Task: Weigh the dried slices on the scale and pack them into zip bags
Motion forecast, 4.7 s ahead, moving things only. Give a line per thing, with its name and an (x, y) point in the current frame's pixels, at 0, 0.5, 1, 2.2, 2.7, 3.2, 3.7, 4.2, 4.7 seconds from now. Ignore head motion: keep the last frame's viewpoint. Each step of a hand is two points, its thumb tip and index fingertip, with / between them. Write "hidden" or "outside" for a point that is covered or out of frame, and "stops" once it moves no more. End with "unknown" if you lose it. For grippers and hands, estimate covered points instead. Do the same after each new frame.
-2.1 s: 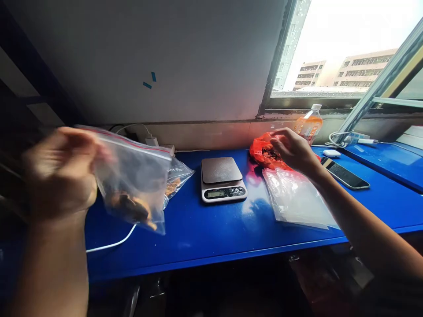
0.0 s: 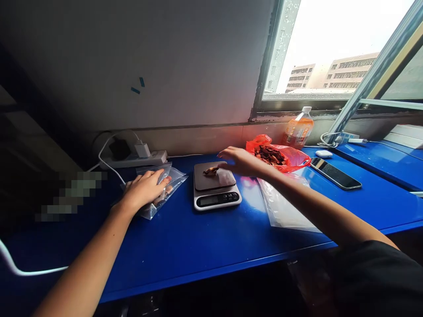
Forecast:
right hand: (223, 165)/(221, 159) (274, 156)/(268, 151) (267, 155)/(269, 154) (278, 154)/(278, 154) (277, 158)/(273, 159) (276, 156)/(271, 156) (276, 156)/(270, 157) (273, 153)/(271, 155) unknown

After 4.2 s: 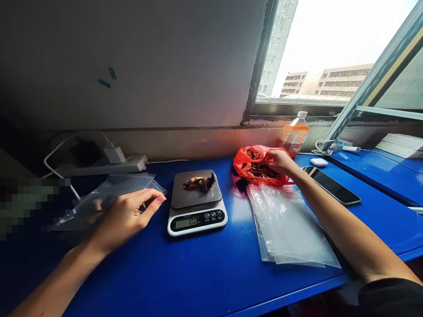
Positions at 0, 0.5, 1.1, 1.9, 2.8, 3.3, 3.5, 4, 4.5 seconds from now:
clear zip bag: (288, 224) (288, 224) (288, 224) (288, 224) (288, 224) (288, 224) (291, 224) (179, 218) (171, 238)
left hand: (166, 199)/(165, 205) (169, 201)/(168, 205) (171, 203)/(170, 206) (169, 206)/(171, 211) (174, 209)/(176, 212) (172, 208)/(174, 212) (172, 208)/(174, 211) (127, 182)/(136, 185) (190, 218)/(176, 232)

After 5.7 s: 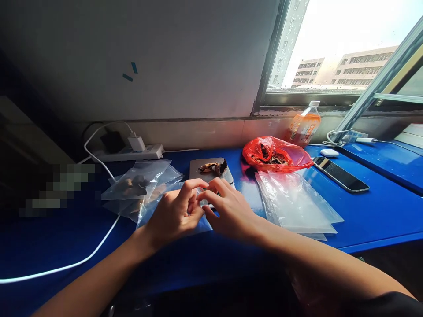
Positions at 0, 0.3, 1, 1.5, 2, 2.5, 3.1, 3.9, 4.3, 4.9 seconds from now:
clear zip bag: (178, 214) (172, 211) (160, 181) (168, 179) (165, 184) (148, 184) (174, 195) (193, 190) (186, 182) (198, 199)
tan and brown dried slices: (208, 167) (208, 167) (208, 167) (206, 167) (175, 173) (181, 185) (188, 202) (196, 204) (193, 195) (203, 215)
dark curled dried slice: (221, 166) (221, 166) (221, 166) (214, 166) (180, 174) (186, 190) (194, 214) (203, 210) (198, 205) (203, 226)
left hand: (197, 203)/(206, 187) (200, 206)/(207, 189) (190, 195)/(165, 147) (192, 194)/(173, 153) (196, 192)/(171, 150) (166, 170)/(148, 141) (158, 145)/(183, 132) (179, 161)/(176, 160) (170, 155)/(167, 154) (184, 162)/(182, 163)
right hand: (205, 206)/(199, 201) (199, 225)/(196, 185) (214, 173)/(213, 148) (206, 168)/(203, 165) (166, 168)/(170, 167) (177, 156)/(186, 139) (184, 164)/(181, 154) (216, 159)/(219, 150) (210, 177)/(210, 181) (214, 164)/(218, 155)

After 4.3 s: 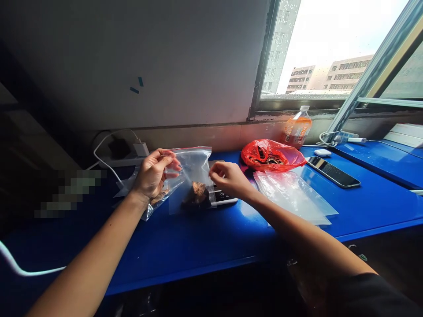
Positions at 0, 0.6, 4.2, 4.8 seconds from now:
clear zip bag: (190, 180) (203, 194) (137, 182) (137, 182)
tan and brown dried slices: (197, 192) (206, 209) hidden hidden
dark curled dried slice: (202, 200) (208, 218) hidden hidden
dark round dried slice: hidden hidden (242, 157) (211, 175)
left hand: (175, 156)/(172, 155) (188, 162)/(186, 164) unknown
right hand: (212, 175)/(212, 180) (215, 162)/(218, 155) (243, 164)/(238, 150) (279, 154)/(277, 156)

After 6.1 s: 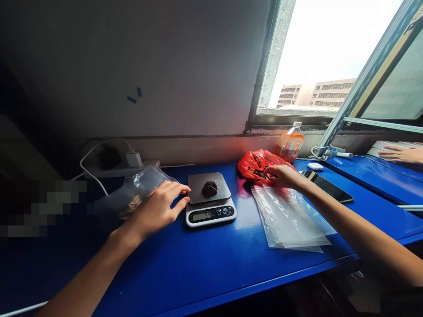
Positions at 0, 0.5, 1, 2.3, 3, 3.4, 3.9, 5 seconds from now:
clear zip bag: (290, 216) (290, 216) (290, 216) (290, 216) (290, 216) (290, 216) (285, 217) (274, 217)
small tan-edged dried slice: hidden (271, 162) (212, 177) stops
left hand: (189, 197)/(190, 194) (185, 195)/(187, 193) (173, 189)/(174, 188) (176, 193)/(176, 190) (177, 193)/(177, 190) (178, 193)/(177, 190) (178, 194)/(178, 191) (188, 198)/(191, 194)
right hand: (269, 177)/(266, 178) (267, 170)/(264, 165) (213, 179)/(210, 177) (262, 174)/(263, 179) (280, 197)/(276, 194) (275, 194)/(272, 191) (271, 193)/(270, 190) (259, 181)/(258, 182)

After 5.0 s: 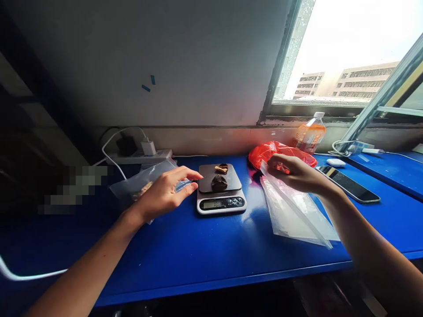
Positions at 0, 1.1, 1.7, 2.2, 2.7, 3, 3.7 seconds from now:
clear zip bag: (292, 204) (197, 198) (206, 194) (195, 195) (191, 198) (187, 191) (178, 189)
dark round dried slice: (219, 183) (219, 183) (219, 183) (219, 183) (219, 183) (219, 183) (211, 175)
left hand: (198, 184)/(201, 181) (216, 202)/(209, 201) (209, 199)/(204, 196) (214, 208)/(216, 189) (217, 221)/(216, 172) (213, 211)/(209, 168) (207, 203)/(197, 162)
right hand: (272, 171)/(270, 172) (216, 206)/(223, 189) (224, 194)/(218, 197) (211, 216)/(207, 176) (221, 188)/(218, 171) (219, 187)/(210, 164) (220, 172)/(212, 170)

